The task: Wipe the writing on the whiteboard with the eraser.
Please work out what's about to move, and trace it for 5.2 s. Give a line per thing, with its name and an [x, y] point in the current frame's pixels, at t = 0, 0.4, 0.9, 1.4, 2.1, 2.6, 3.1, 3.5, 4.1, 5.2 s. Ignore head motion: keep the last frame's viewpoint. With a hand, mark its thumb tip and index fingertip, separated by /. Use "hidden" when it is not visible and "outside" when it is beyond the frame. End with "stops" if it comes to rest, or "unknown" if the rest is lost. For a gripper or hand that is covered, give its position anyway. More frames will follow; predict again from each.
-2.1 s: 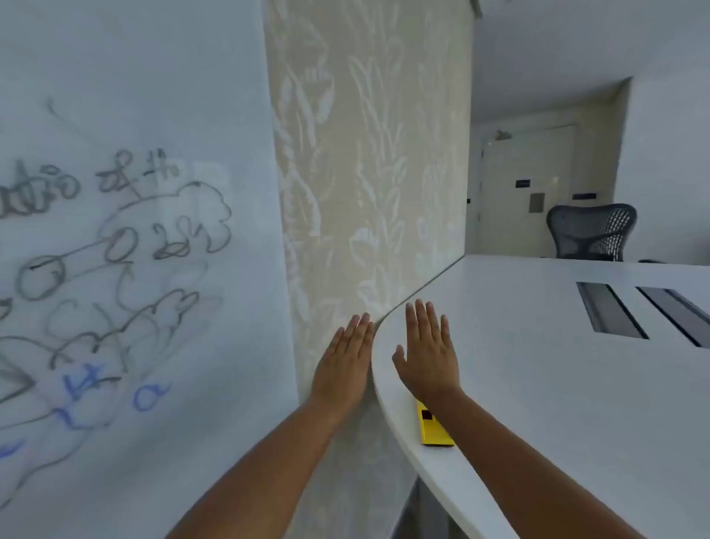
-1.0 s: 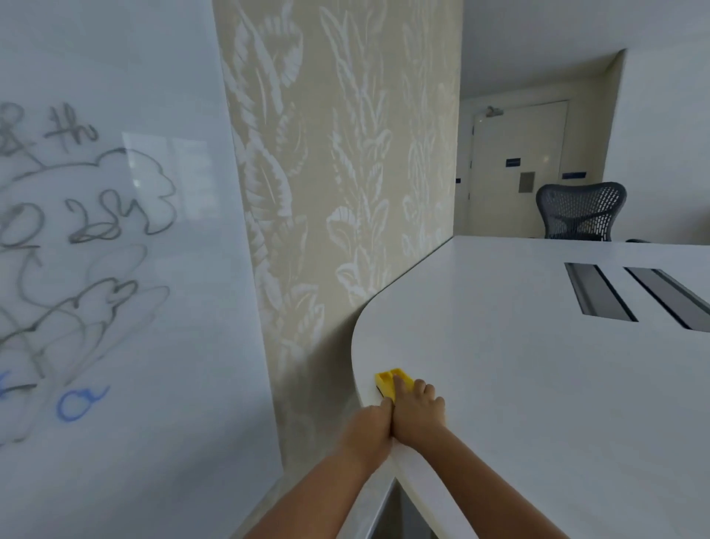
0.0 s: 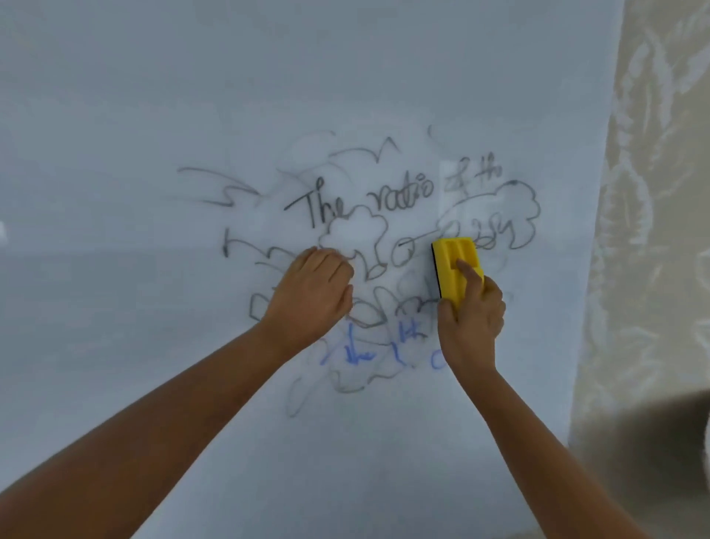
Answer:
yellow whiteboard eraser: [459, 278] [344, 191] [264, 178] [178, 210] [253, 166] [275, 225] [266, 295] [308, 307] [318, 355] [350, 372]
left hand: [344, 282]/[341, 277] [234, 280]/[226, 248] [202, 286]/[197, 248] [208, 290]/[200, 253] [206, 318]/[199, 277] [207, 325]/[200, 282] [206, 326]/[197, 284] [209, 330]/[199, 286] [207, 329]/[198, 285] [245, 326]/[243, 285]
right hand: [449, 297]/[464, 260] [335, 218]/[344, 180] [269, 216]/[261, 173] [199, 244]/[173, 208] [278, 210]/[260, 162] [285, 263]/[276, 220] [278, 336]/[255, 296] [308, 345]/[298, 301] [323, 395]/[305, 344] [340, 401]/[340, 352]

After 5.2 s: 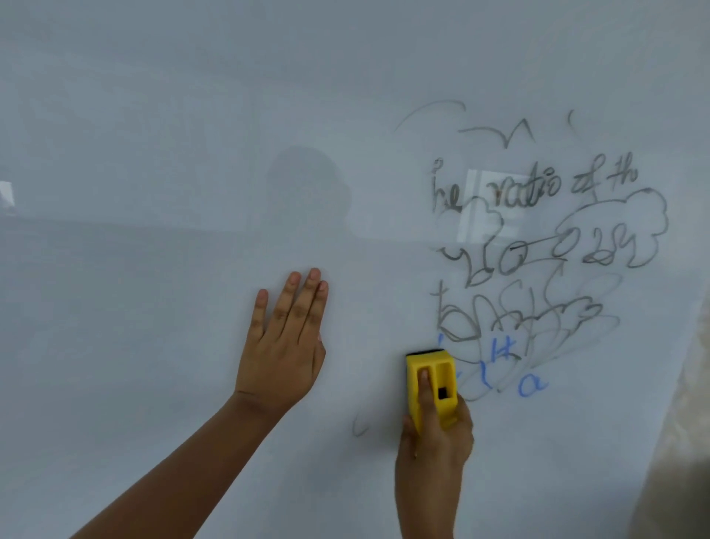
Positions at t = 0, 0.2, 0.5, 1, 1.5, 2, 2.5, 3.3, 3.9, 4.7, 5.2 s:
yellow whiteboard eraser: [433, 392] [426, 419] [382, 415] [414, 425] [477, 436] [551, 403] [558, 381] [553, 383] [616, 317] [622, 351] [628, 317]
left hand: [311, 325]/[317, 276] [311, 323]/[315, 276] [310, 324]/[313, 278] [310, 324]/[313, 277] [311, 325]/[313, 279] [334, 329]/[325, 280] [335, 333]/[323, 285] [379, 335]/[384, 290] stops
right hand: [404, 422]/[418, 366] [402, 455]/[411, 395] [357, 441]/[351, 410] [400, 462]/[398, 407] [454, 469]/[475, 411] [518, 416]/[548, 374] [530, 381]/[558, 357] [525, 381]/[547, 357] [591, 312]/[624, 297] [598, 343]/[626, 329] [605, 311]/[635, 297]

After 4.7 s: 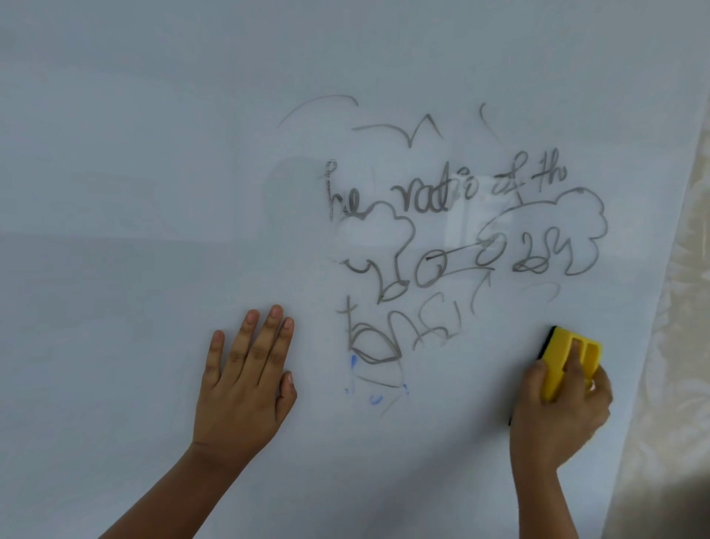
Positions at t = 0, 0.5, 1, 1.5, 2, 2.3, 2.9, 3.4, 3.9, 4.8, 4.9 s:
yellow whiteboard eraser: [565, 369] [568, 331] [474, 327] [422, 335] [407, 335] [423, 330] [419, 268] [407, 237] [359, 225] [310, 226] [329, 251]
left hand: [283, 362]/[282, 312] [281, 363]/[282, 312] [281, 364]/[281, 313] [282, 364]/[281, 313] [284, 365]/[282, 314] [281, 366]/[281, 315] [282, 367]/[281, 316] [280, 368]/[281, 316] [281, 371]/[282, 318] [267, 301]/[242, 244] [264, 301]/[241, 245]
right hand: [538, 361]/[570, 344] [543, 325]/[577, 308] [445, 326]/[467, 294] [394, 336]/[405, 304] [380, 337]/[392, 303] [393, 333]/[404, 299] [390, 276]/[409, 235] [376, 249]/[393, 204] [337, 242]/[341, 196] [299, 250]/[289, 199] [314, 274]/[303, 225]

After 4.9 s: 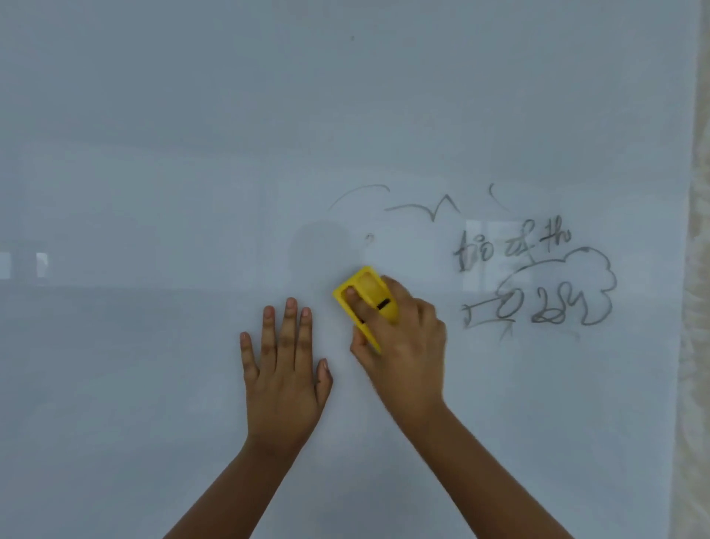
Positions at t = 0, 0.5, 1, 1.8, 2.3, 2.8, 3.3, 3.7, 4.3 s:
yellow whiteboard eraser: [372, 309] [382, 296] [405, 277] [358, 247] [361, 251] [437, 231] [499, 235] [493, 244] [544, 220]
left hand: [315, 353]/[297, 305] [317, 354]/[299, 306] [316, 360]/[299, 312] [313, 364]/[299, 317] [312, 369]/[299, 322] [315, 371]/[302, 323] [316, 371]/[303, 324] [318, 375]/[300, 327] [378, 351]/[367, 302]
right hand: [359, 329]/[350, 288] [366, 314]/[365, 276] [382, 290]/[386, 253] [345, 269]/[344, 228] [352, 272]/[343, 232] [414, 248]/[421, 210] [471, 246]/[487, 209] [467, 256]/[478, 219] [515, 222]/[539, 191]

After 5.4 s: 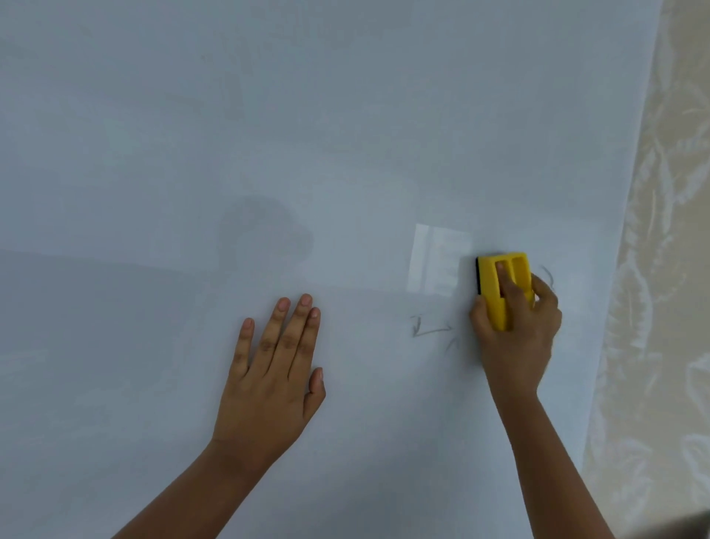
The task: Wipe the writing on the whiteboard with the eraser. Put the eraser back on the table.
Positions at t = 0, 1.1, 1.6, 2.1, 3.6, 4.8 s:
yellow whiteboard eraser: [507, 293] [566, 318] [498, 356] [461, 415] [444, 423] outside
left hand: [313, 358]/[305, 304] [313, 360]/[308, 305] [309, 359]/[304, 304] [309, 361]/[305, 306] [320, 373]/[317, 317] outside
right hand: [479, 296]/[501, 269] [540, 311]/[569, 299] [462, 354]/[485, 324] [430, 414]/[442, 383] [416, 439]/[428, 392] outside

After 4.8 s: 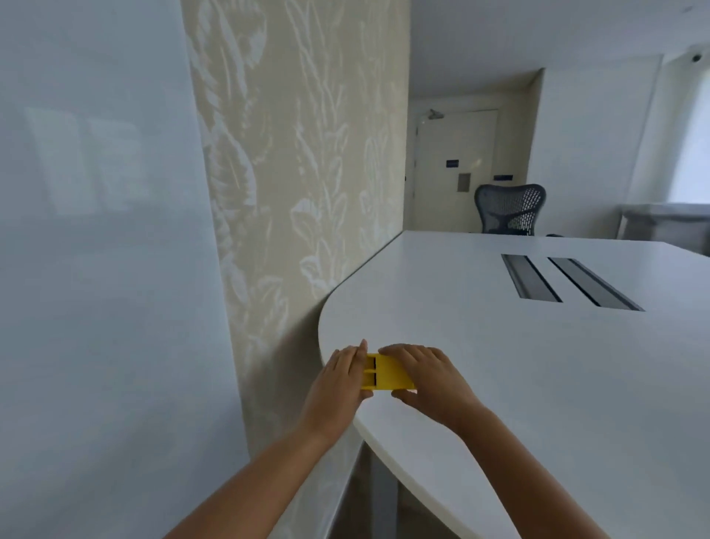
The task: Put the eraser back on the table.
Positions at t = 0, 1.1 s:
yellow whiteboard eraser: [385, 372] [395, 384]
left hand: [376, 387]/[366, 334] [345, 349]/[319, 323]
right hand: [387, 391]/[379, 344] [398, 384]/[403, 333]

